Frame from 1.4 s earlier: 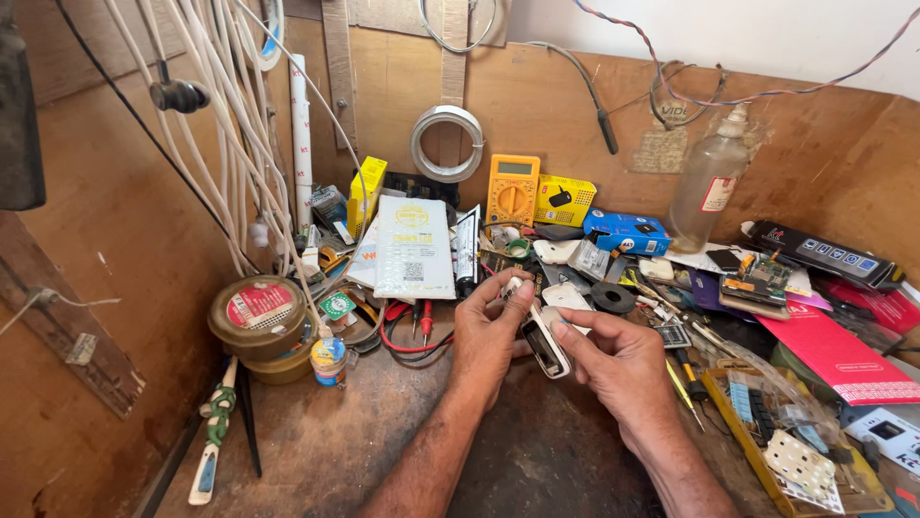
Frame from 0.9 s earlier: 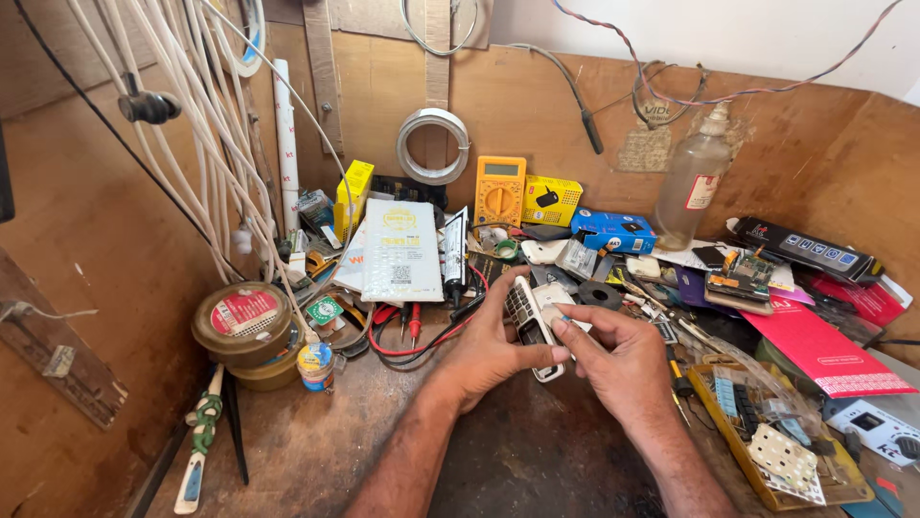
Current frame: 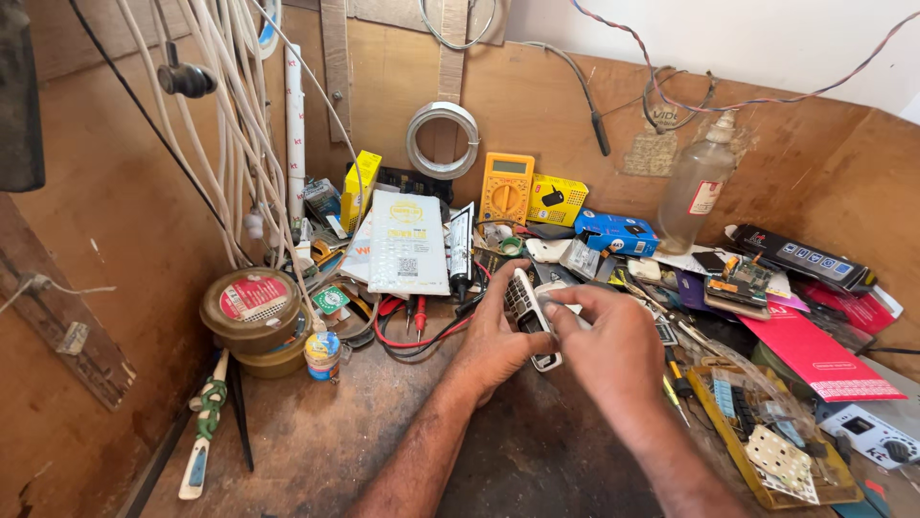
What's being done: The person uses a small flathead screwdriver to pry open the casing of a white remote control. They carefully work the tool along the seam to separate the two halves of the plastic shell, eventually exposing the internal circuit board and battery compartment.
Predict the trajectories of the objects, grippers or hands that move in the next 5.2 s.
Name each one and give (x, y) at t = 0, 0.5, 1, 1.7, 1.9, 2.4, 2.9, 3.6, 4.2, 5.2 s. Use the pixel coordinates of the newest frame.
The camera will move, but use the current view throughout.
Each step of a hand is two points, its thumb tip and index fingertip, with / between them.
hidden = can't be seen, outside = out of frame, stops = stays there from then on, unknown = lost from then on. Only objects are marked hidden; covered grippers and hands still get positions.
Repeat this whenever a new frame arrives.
small flathead screwdriver: (553, 301) (561, 309) (574, 307) (557, 301) (558, 302) (560, 304) (562, 305) (567, 305) stops
left hand: (554, 348)/(529, 261) (557, 349)/(530, 262) (562, 352)/(526, 264) (557, 349)/(528, 265) (559, 350)/(531, 267) (559, 332)/(539, 278) (559, 334)/(534, 276) (557, 340)/(533, 272) (558, 346)/(538, 269) (555, 342)/(521, 267)
right hand: (553, 313)/(553, 301) (556, 317)/(566, 316) (553, 307)/(558, 307) (554, 309)/(555, 292) (553, 311)/(555, 296) (551, 312)/(552, 298) (552, 312)/(553, 299) (548, 308)/(547, 305) (554, 309)/(554, 308) (555, 301)/(552, 299)

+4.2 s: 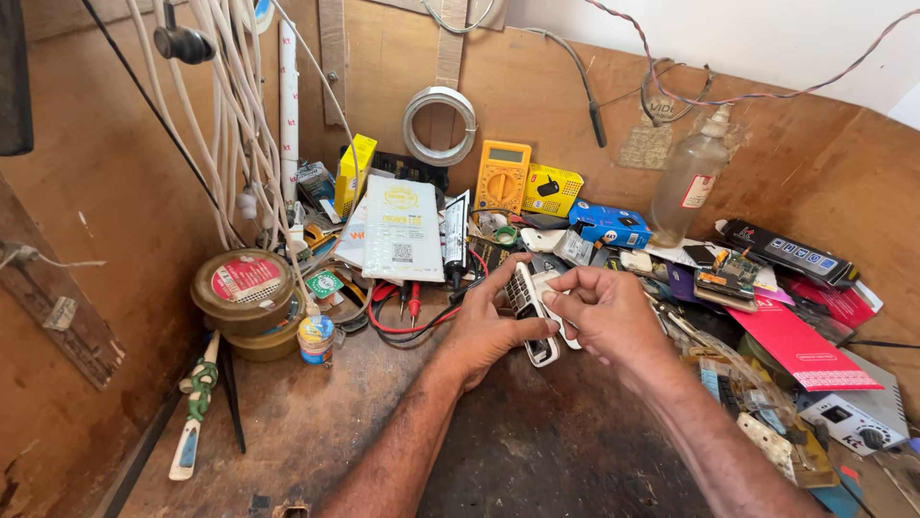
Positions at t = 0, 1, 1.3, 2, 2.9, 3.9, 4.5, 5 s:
left hand: (551, 333)/(534, 257) (549, 329)/(516, 255) (549, 331)/(538, 271) (551, 330)/(538, 276) (553, 329)/(541, 282) (553, 334)/(532, 274) stops
right hand: (549, 297)/(548, 295) (550, 289)/(546, 286) (548, 283)/(552, 269) (541, 280)/(546, 269) (543, 288)/(539, 289) (538, 278)/(541, 272) (540, 286)/(544, 274) (537, 280)/(535, 282)

